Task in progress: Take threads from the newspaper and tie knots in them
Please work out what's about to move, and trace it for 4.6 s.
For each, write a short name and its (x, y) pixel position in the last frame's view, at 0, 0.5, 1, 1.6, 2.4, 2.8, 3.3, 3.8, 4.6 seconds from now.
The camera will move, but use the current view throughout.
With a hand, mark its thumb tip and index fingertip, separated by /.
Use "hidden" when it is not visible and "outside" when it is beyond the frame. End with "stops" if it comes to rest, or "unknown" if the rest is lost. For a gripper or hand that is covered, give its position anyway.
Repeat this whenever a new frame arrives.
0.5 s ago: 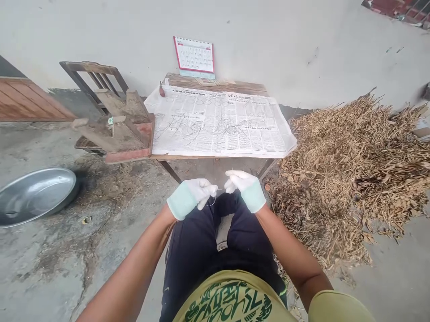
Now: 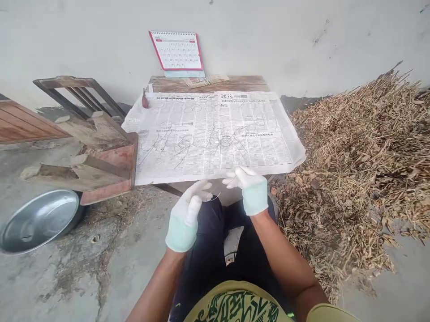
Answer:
thin gray thread: (219, 189) (240, 162) (252, 169) (244, 174) (248, 174) (245, 172) (242, 173) (241, 176) (243, 180)
left hand: (198, 194)/(205, 182) (226, 178)/(231, 166) (253, 175)/(251, 168) (242, 180)/(241, 185) (226, 174)/(237, 176) (241, 169)/(242, 172) unknown
right hand: (235, 169)/(231, 165) (245, 148)/(238, 151) (256, 157)/(249, 165) (253, 168)/(246, 163) (261, 164)/(253, 162) (253, 162)/(248, 157) (251, 170)/(244, 165) (249, 175)/(239, 170) (255, 173)/(247, 183)

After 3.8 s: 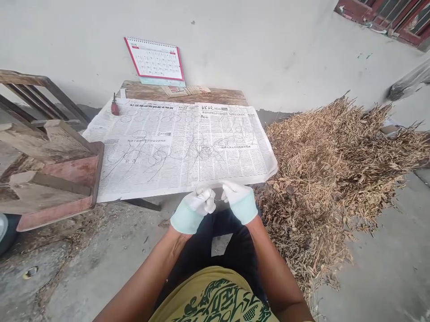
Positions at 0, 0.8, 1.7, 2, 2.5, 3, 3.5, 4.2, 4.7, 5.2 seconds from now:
thin gray thread: (218, 188) (219, 192) (227, 195) (224, 195) (222, 198) (220, 202) (222, 203) (222, 202) (221, 201) (219, 209)
left hand: (213, 190)/(207, 199) (216, 187)/(214, 196) (216, 188)/(224, 190) (217, 189)/(221, 190) (221, 191)/(226, 188) (218, 188)/(223, 186) (221, 193)/(227, 192) (219, 201)/(222, 201) (216, 201)/(220, 199) (213, 205)/(217, 207)
right hand: (225, 187)/(216, 182) (231, 186)/(223, 195) (233, 190)/(234, 207) (230, 193)/(235, 209) (225, 199)/(234, 211) (232, 199)/(226, 213) (230, 203)/(233, 220) (229, 198)/(225, 206) (224, 201)/(222, 204) (220, 208)/(222, 213)

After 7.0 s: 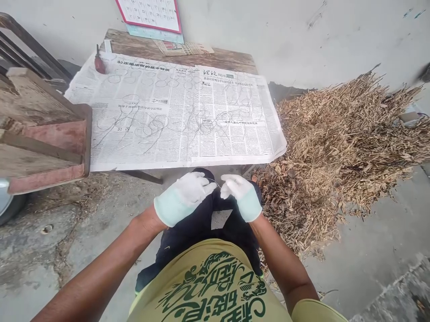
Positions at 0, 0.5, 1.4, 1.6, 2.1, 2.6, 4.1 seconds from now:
thin gray thread: (219, 185) (221, 181) (224, 182) (223, 180) (216, 179) (213, 179) (229, 126)
left hand: (209, 190)/(213, 194) (204, 182)/(206, 182) (224, 184)/(223, 183) (225, 183)/(223, 182) (220, 183)/(218, 188) (217, 184)/(217, 188) (195, 182)/(200, 190)
right hand: (227, 179)/(221, 180) (237, 176)/(229, 175) (228, 182)/(222, 178) (228, 181)/(221, 178) (221, 185)/(214, 180) (222, 186)/(215, 183) (231, 121)/(230, 128)

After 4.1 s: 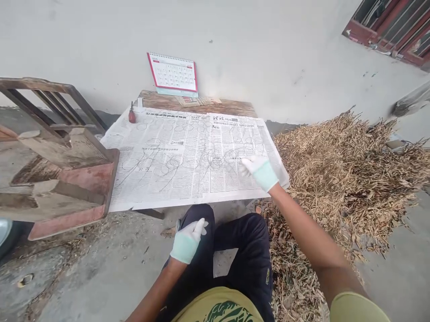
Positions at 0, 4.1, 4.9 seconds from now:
thin gray thread: (238, 165) (243, 114) hidden
left hand: (204, 218)/(208, 226) (197, 222)/(198, 232) (216, 196)/(211, 180)
right hand: (240, 160)/(239, 166) (244, 109)/(242, 112) (239, 161)/(240, 165)

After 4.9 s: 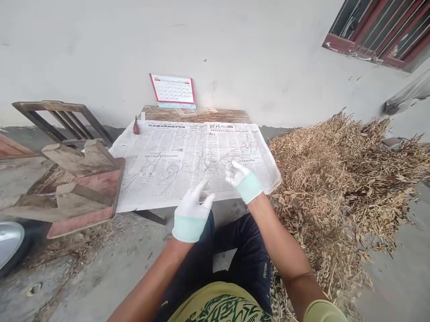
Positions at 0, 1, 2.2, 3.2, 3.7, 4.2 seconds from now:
thin gray thread: (222, 172) (209, 207) (213, 218) (200, 260) (202, 241) (207, 261)
left hand: (211, 194)/(207, 181) (205, 197)/(205, 207) (208, 212)/(211, 215) (201, 257)/(196, 268) (201, 231)/(200, 245) (211, 256)/(205, 265)
right hand: (230, 161)/(231, 165) (216, 206)/(211, 212) (222, 208)/(216, 206) (227, 236)/(226, 250) (217, 232)/(206, 229) (216, 235)/(215, 251)

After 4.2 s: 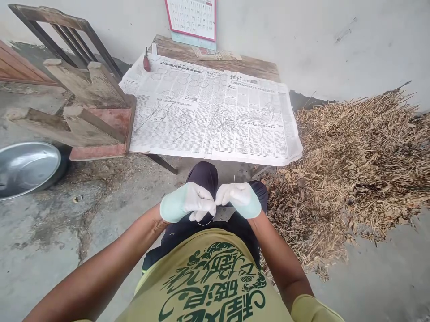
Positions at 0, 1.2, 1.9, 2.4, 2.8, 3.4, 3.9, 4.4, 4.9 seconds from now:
thin gray thread: (214, 212) (210, 211) (219, 190) (221, 178) (219, 180) (221, 184) (222, 196) (224, 200) (222, 191)
left hand: (218, 208)/(212, 214) (211, 212)/(206, 216) (212, 179)/(218, 186) (221, 182)/(221, 176) (216, 177)/(219, 179) (214, 183)/(219, 183) (217, 190)/(217, 196) (223, 199)/(220, 206) (218, 182)/(218, 190)
right hand: (227, 192)/(222, 206) (228, 182)/(229, 200) (232, 176)/(224, 180) (228, 178)/(223, 178) (232, 180)/(222, 182) (229, 180)/(220, 184) (227, 186)/(223, 195) (229, 194)/(228, 197) (233, 184)/(225, 187)

